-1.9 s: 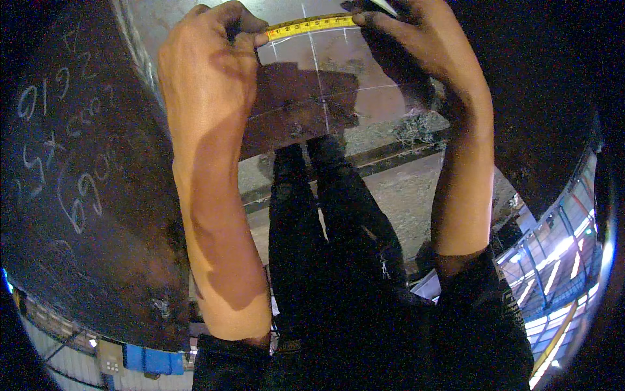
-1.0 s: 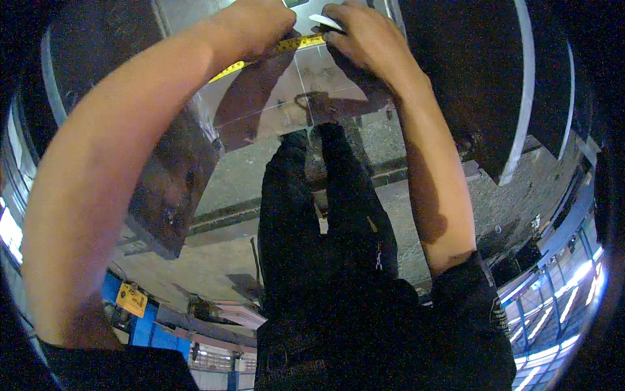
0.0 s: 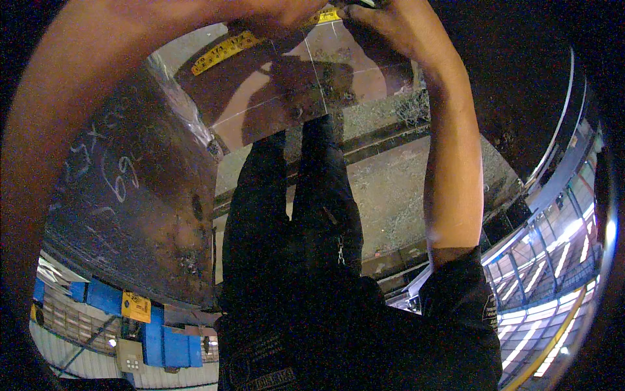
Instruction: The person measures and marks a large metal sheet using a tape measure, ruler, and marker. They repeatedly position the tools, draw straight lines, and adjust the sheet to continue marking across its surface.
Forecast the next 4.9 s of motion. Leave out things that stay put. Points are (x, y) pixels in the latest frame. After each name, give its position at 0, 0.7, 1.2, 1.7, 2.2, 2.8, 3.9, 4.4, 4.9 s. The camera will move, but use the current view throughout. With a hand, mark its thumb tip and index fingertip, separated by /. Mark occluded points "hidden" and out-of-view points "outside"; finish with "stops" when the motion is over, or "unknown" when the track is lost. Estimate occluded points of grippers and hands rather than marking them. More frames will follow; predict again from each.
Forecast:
yellow measuring tape strip: (256, 38) (273, 34) (274, 33) (290, 28) (296, 31) (365, 20) (314, 184) (307, 182) (303, 181)
white chalk marker stick: (365, 2) (369, 38) (239, 71) (250, 62) (250, 64) hidden (262, 75) (246, 66) (246, 64)
left hand: (284, 23)/(269, 17) (304, 22)/(293, 18) (301, 22)/(295, 18) (309, 9)/(306, 3) (307, 23)/(306, 16) (307, 30)/(305, 23) (298, 205)/(296, 187) (293, 199)/(289, 182) (287, 194)/(286, 178)
right hand: (352, 9)/outside (369, 52)/(372, 46) (249, 92)/(261, 79) (259, 81)/(271, 77) (254, 83)/(264, 70) (319, 156)/(320, 154) (269, 88)/(281, 79) (253, 76)/(262, 69) (249, 75)/(262, 66)

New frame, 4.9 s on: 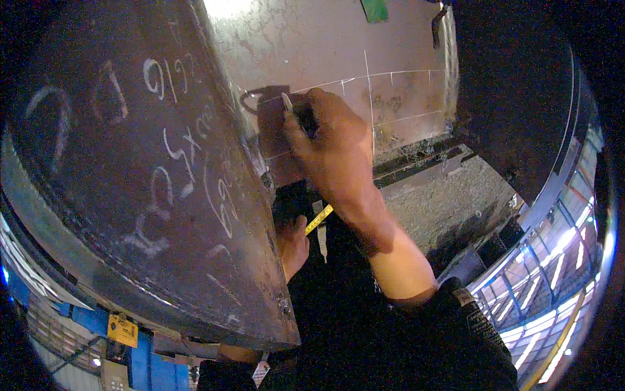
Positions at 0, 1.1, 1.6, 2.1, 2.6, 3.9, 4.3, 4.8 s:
yellow measuring tape strip: (316, 222) (371, 177) (335, 116) (349, 112) (350, 110) (354, 96) (359, 91) (375, 92)
white chalk marker stick: (288, 104) (414, 155) (387, 94) (409, 87) (413, 85) (396, 122) (383, 106) (416, 105)
left hand: (301, 234)/(299, 219) (345, 190)/(345, 177) (300, 127)/(297, 113) (309, 120)/(304, 111) (313, 113)/(306, 109) (307, 108)/(302, 98) (308, 102)/(298, 90) (325, 100)/(319, 92)
right hand: (291, 116)/(304, 108) (421, 163)/(422, 141) (387, 105)/(383, 79) (406, 100)/(407, 80) (415, 98)/(411, 79) (402, 137)/(404, 126) (387, 121)/(393, 115) (420, 123)/(425, 120)

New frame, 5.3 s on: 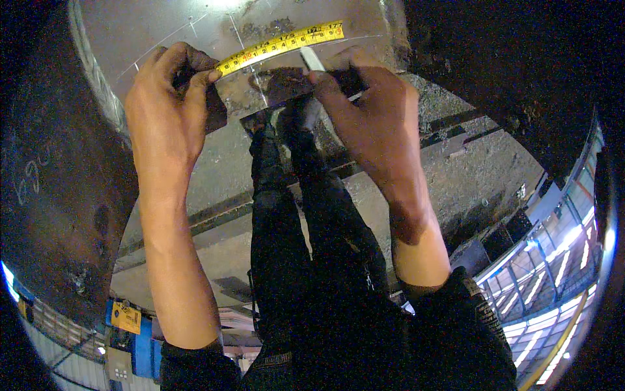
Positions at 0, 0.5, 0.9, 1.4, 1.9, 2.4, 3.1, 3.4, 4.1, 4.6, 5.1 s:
yellow measuring tape strip: (268, 49) (259, 46) (254, 51) (256, 60) (253, 62) (254, 66) (255, 63) (271, 49) (268, 33) stops
white chalk marker stick: (312, 61) (287, 58) (283, 65) (282, 72) (275, 75) (297, 69) (305, 22) (317, 10) (248, 64) (247, 64) (282, 112)
left hand: (201, 73)/(196, 65) (197, 68)/(193, 62) (188, 79)/(183, 71) (188, 88)/(185, 78) (192, 89)/(189, 79) (198, 89)/(196, 79) (207, 85)/(204, 76) (212, 72)/(202, 61) (199, 62)/(201, 49) (197, 63)/(201, 48) (202, 59)/(202, 46)
right hand: (323, 80)/(332, 71) (297, 75)/(311, 71) (292, 81)/(305, 75) (289, 90)/(300, 85) (282, 101)/(291, 92) (303, 88)/(309, 69) (316, 41)/(308, 12) (325, 33)/(329, 8) (257, 78)/(272, 72) (253, 79)/(267, 71) (293, 128)/(312, 118)

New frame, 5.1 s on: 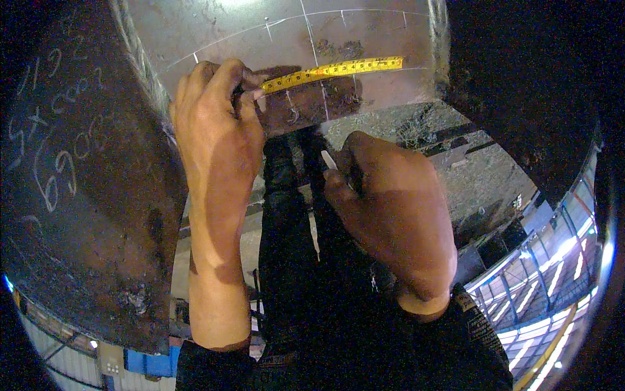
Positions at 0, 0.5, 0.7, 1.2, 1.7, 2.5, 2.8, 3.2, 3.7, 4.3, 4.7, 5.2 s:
yellow measuring tape strip: (321, 71) (311, 210) (300, 213) (304, 209) (304, 210) (313, 211) (337, 117) (353, 77) (344, 79) (346, 73) (347, 69) (361, 72)
white chalk marker stick: (329, 161) (306, 102) (296, 99) (305, 99) (344, 171) (385, 132) (389, 84) (389, 57) (374, 53) (376, 48) (379, 45) (404, 50)
left hand: (246, 91)/(247, 77) (285, 217)/(284, 211) (272, 220)/(271, 215) (273, 218)/(272, 212) (273, 218)/(272, 212) (269, 216)/(268, 210) (278, 134)/(272, 123) (300, 82)/(294, 66) (293, 84)/(290, 64) (303, 75)/(296, 61) (293, 74)/(295, 55) (290, 78)/(294, 56)
right hand: (339, 178)/(357, 170) (315, 124)/(327, 120) (306, 118)/(316, 111) (315, 117)/(327, 109) (350, 181)/(367, 175) (389, 144)/(398, 137) (398, 111)/(404, 88) (401, 79)/(403, 58) (397, 68)/(388, 45) (397, 65)/(390, 39) (399, 63)/(392, 38) (407, 81)/(409, 57)

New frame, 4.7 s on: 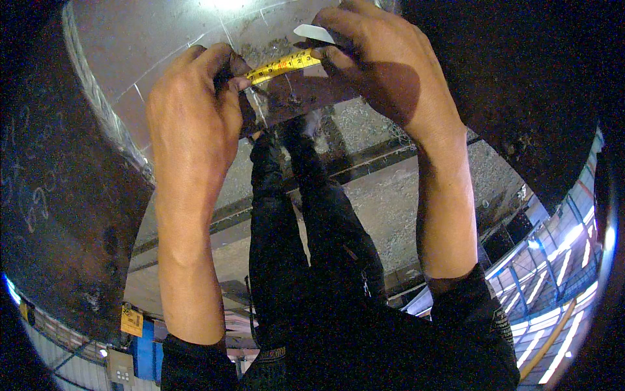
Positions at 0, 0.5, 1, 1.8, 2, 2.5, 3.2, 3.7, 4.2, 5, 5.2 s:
yellow measuring tape strip: (282, 65) (298, 66) (306, 60) (303, 61) (303, 60) (301, 58) (301, 64) (259, 68) (265, 34) (246, 26) (247, 28)
white chalk marker stick: (314, 33) (344, 33) (365, 72) (358, 70) (359, 67) (385, 135) (349, 66) (298, 30) outside outside outside
right hand: (339, 48)/(330, 24) (353, 66)/(352, 40) (374, 96)/(379, 88) (364, 90)/(371, 85) (366, 88)/(373, 82) (395, 147)/(403, 143) (345, 84)/(361, 59) (321, 47)/(312, 19) (328, 12)/outside outside (311, 2)/outside

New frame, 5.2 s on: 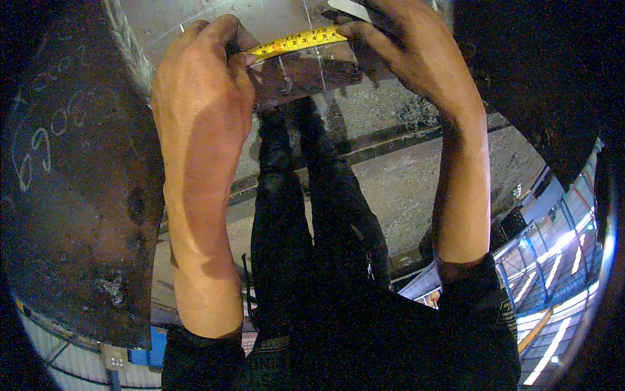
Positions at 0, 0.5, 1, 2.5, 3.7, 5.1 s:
yellow measuring tape strip: (295, 42) (298, 39) (299, 41) (316, 56) (334, 167) (261, 188)
white chalk marker stick: (350, 10) (351, 8) (351, 8) (299, 85) (426, 176) (355, 180)
left hand: (236, 50)/(231, 42) (238, 50)/(241, 45) (247, 52)/(248, 41) (382, 37)/(374, 25) (352, 166)/(350, 140) (240, 210)/(236, 203)
right hand: (361, 27)/outside (363, 27)/(364, 1) (361, 30)/(367, 5) (303, 103)/(315, 84) (422, 193)/(433, 181) (365, 194)/(367, 181)

